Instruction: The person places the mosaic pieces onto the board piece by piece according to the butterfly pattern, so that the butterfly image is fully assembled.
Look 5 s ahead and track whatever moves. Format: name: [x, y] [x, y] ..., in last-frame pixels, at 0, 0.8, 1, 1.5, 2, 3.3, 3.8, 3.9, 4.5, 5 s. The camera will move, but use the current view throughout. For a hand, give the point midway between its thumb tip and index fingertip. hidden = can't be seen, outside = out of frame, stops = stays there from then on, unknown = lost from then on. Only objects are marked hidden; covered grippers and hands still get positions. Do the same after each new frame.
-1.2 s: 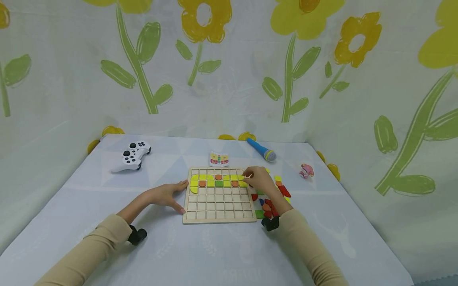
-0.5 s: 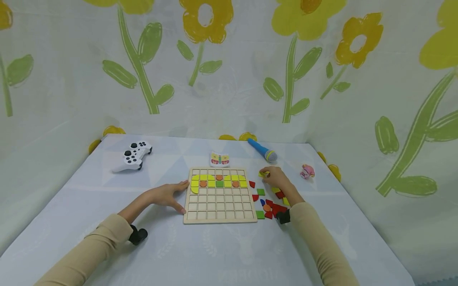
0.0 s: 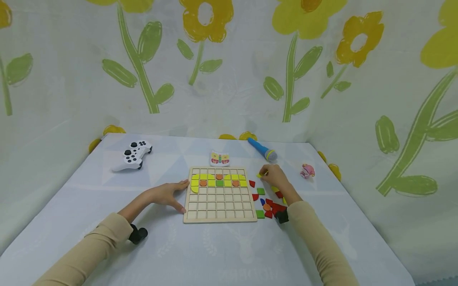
yellow square tile: [261, 174] [258, 176] [252, 176] [226, 181] [204, 189] stops
right hand: [259, 176] [255, 176] [249, 174] [223, 179] [202, 187] [213, 187] [238, 188] [243, 189] [269, 190] [273, 189]

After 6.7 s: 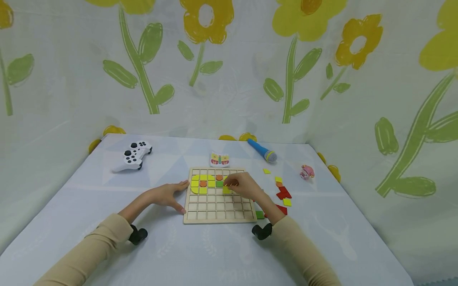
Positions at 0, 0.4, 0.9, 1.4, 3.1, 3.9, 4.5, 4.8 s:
yellow square tile: [227, 190] [213, 191] stops
green square tile: [260, 192] [260, 192] [260, 192] [260, 192] [261, 192] [236, 191] [221, 190] [220, 190]
right hand: [224, 188] [210, 187] [209, 189] [213, 189] [259, 193] [234, 188] [219, 187] [219, 187]

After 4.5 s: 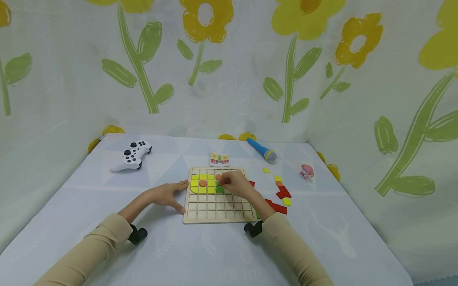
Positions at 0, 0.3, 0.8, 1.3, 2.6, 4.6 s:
yellow square tile: [287, 202] [287, 202] [287, 202] [287, 202] [287, 200] [229, 189]
right hand: [218, 187] [219, 187] [218, 191] [226, 186] [285, 203] [227, 187]

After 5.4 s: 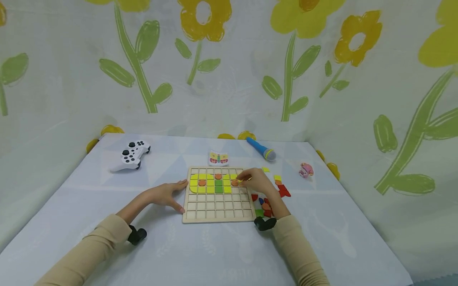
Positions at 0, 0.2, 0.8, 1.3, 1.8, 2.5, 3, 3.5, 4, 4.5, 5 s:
yellow square tile: [277, 177] [277, 177] [277, 177] [277, 178] [277, 179] [269, 178] [242, 185] [236, 189] stops
right hand: [237, 182] [247, 176] [272, 174] [272, 178] [274, 180] [267, 176] [241, 181] [233, 186] [235, 186] [251, 174] [262, 171]

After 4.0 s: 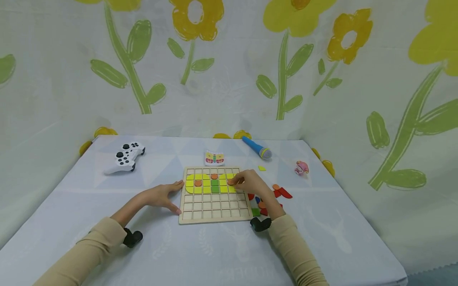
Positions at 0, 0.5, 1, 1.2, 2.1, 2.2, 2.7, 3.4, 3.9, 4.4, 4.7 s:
yellow quarter-circle tile: [262, 168] [261, 168] [261, 168] [262, 167] [266, 175] [266, 174] [265, 176] [246, 187] [240, 189] stops
right hand: [231, 186] [247, 173] [258, 170] [259, 169] [264, 176] [264, 176] [264, 176] [245, 185] [239, 187] stops

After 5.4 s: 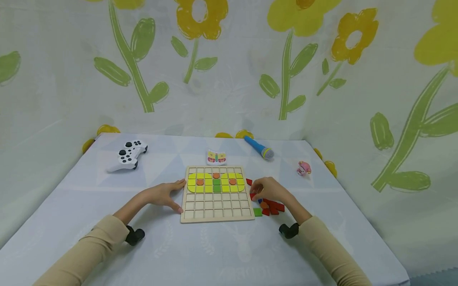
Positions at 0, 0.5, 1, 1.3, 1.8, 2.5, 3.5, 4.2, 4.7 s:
red quarter-circle tile: [253, 195] [254, 195] [253, 191] [236, 190] [204, 194] [190, 197] stops
right hand: [250, 197] [252, 198] [248, 190] [232, 188] [201, 194] [188, 195] [193, 195] [232, 193] [262, 201]

